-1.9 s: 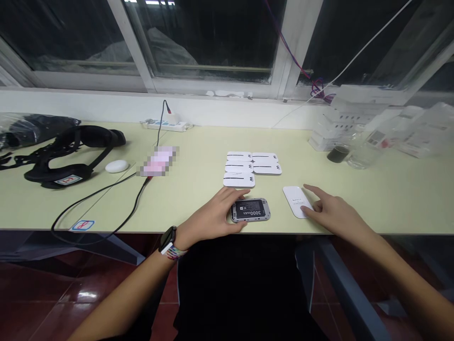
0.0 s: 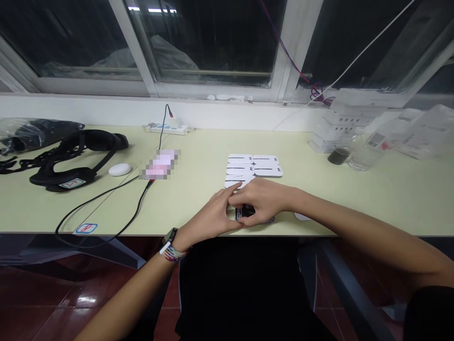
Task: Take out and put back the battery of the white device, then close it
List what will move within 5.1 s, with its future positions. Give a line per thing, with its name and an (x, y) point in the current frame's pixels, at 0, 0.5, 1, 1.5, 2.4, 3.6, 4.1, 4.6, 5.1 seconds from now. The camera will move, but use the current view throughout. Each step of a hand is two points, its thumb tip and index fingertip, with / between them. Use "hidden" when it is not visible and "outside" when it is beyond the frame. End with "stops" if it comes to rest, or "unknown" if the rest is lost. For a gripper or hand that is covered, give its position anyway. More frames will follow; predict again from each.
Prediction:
white back cover with blue sticker: (302, 215) (302, 215) (302, 215) (302, 215) (302, 215) (302, 215) (302, 215) (302, 215) (300, 198)
black battery: (248, 210) (259, 205) (283, 206) (283, 209) (284, 208) (284, 209) (273, 203) (255, 209) (255, 211)
right hand: (243, 217)/(247, 213) (253, 212)/(245, 201) (295, 213)/(289, 197) (294, 216)/(290, 199) (294, 215)/(290, 198) (295, 215)/(291, 196) (277, 208)/(271, 181) (246, 221)/(242, 207) (288, 199)/(294, 195)

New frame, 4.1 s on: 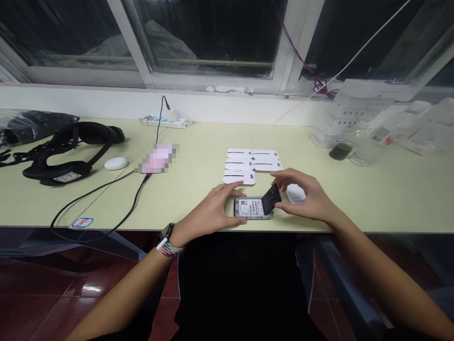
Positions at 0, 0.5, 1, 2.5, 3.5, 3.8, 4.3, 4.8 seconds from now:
white back cover with blue sticker: (298, 195) (298, 195) (299, 194) (251, 207) (255, 207) stops
black battery: (271, 199) (253, 204) (253, 207) hidden hidden hidden hidden hidden
left hand: (246, 221)/(247, 182) (248, 221)/(246, 181) (246, 220)/(246, 183) (244, 218)/(249, 185) (244, 220)/(250, 203) (241, 214)/(250, 197) (235, 208)/(248, 199) (236, 209)/(250, 201)
right hand: (275, 204)/(269, 177) (244, 217)/(239, 202) (287, 195)/(293, 191) (253, 219)/(239, 205) (272, 220)/(263, 206) (272, 216)/(262, 202) (276, 212)/(262, 203) (275, 211)/(260, 203)

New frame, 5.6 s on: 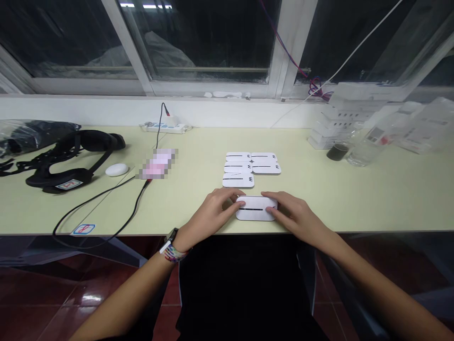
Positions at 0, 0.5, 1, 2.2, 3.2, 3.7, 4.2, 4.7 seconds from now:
white pocket Wi-Fi device: (256, 208) (258, 210) (264, 149) (261, 149) (262, 157) stops
white pocket Wi-Fi device: (266, 169) (266, 169) (266, 169) (266, 170) (268, 181) stops
white pocket Wi-Fi device: (264, 157) (264, 157) (264, 157) (263, 159) (263, 168) stops
left hand: (245, 202)/(246, 198) (234, 196)/(242, 187) (235, 200)/(240, 184) (243, 163)/(244, 153) (241, 162)/(243, 156) stops
right hand: (270, 210)/(260, 194) (262, 221)/(254, 207) (267, 152)/(262, 148) (258, 152)/(256, 147) (260, 160)/(257, 154) (262, 162)/(259, 156) stops

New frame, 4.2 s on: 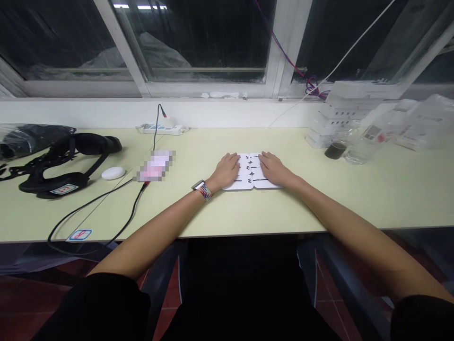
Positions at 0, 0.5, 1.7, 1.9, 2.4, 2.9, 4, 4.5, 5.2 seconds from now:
white pocket Wi-Fi device: (238, 183) (238, 183) (241, 197) (242, 213) (242, 211) (240, 205) (240, 211) (240, 213) (238, 207)
white back cover with blue sticker: hidden hidden hidden hidden (241, 213) (240, 203) (236, 209) (239, 206) (272, 171)
left hand: (238, 163)/(242, 157) (238, 162)/(242, 157) (235, 206)/(239, 207) (238, 224)/(245, 217) (236, 212)/(245, 199) (241, 215)/(241, 182) (236, 221)/(243, 189) (238, 221)/(241, 187) (232, 221)/(234, 186)
right hand: (260, 161)/(257, 156) (260, 161)/(256, 158) (253, 207)/(242, 203) (257, 227)/(245, 219) (256, 207)/(245, 200) (260, 211)/(248, 208) (251, 212)/(251, 216) (249, 217)/(243, 200) (278, 177)/(273, 164)

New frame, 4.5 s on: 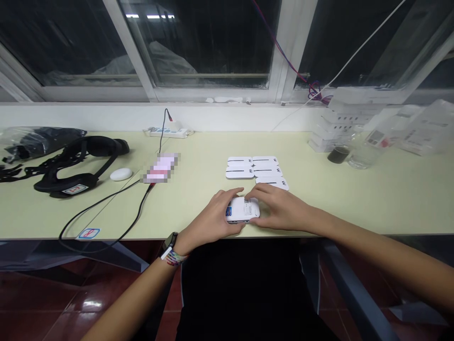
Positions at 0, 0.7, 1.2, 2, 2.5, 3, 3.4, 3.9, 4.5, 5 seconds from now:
white back cover with blue sticker: (243, 208) (275, 174) (271, 177) stops
black battery: hidden (241, 208) (241, 208) hidden hidden hidden (233, 208) (251, 198) (271, 205) (271, 205)
left hand: (241, 223)/(244, 189) (235, 223)/(237, 188) (230, 220)/(232, 186) (232, 220)/(230, 184) (232, 221)/(230, 184) (233, 221)/(232, 192) (228, 218)/(232, 188) (232, 221)/(231, 185) stops
right hand: (253, 219)/(246, 202) (281, 180)/(276, 167) (259, 194)/(254, 194) (231, 212)/(234, 211) (232, 212)/(236, 210) (234, 209)/(235, 207) (228, 213)/(231, 212) (250, 207)/(250, 197) (281, 211)/(274, 195) (281, 213)/(274, 195)

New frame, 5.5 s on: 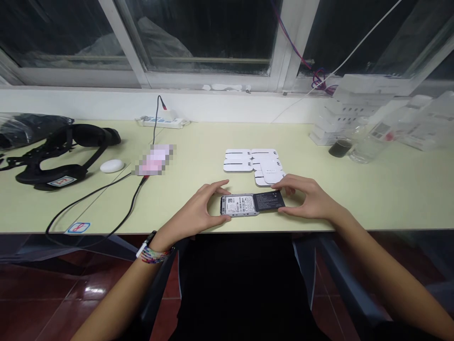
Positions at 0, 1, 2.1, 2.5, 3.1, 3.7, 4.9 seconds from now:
white back cover with blue sticker: (272, 171) (272, 171) (272, 171) (272, 171) (272, 174) (241, 198) (243, 205)
black battery: (269, 200) (269, 200) (239, 199) (240, 204) (241, 204) hidden hidden
left hand: (228, 216)/(230, 182) (229, 217)/(230, 182) (230, 216)/(230, 183) (231, 217)/(231, 183) (232, 216)/(232, 185) (230, 217)/(231, 191) (233, 216)/(240, 199)
right hand: (279, 208)/(272, 190) (279, 209)/(272, 191) (230, 213)/(219, 190) (236, 212)/(237, 211) (274, 186)/(268, 182) (255, 191)/(250, 190) (263, 217)/(253, 206)

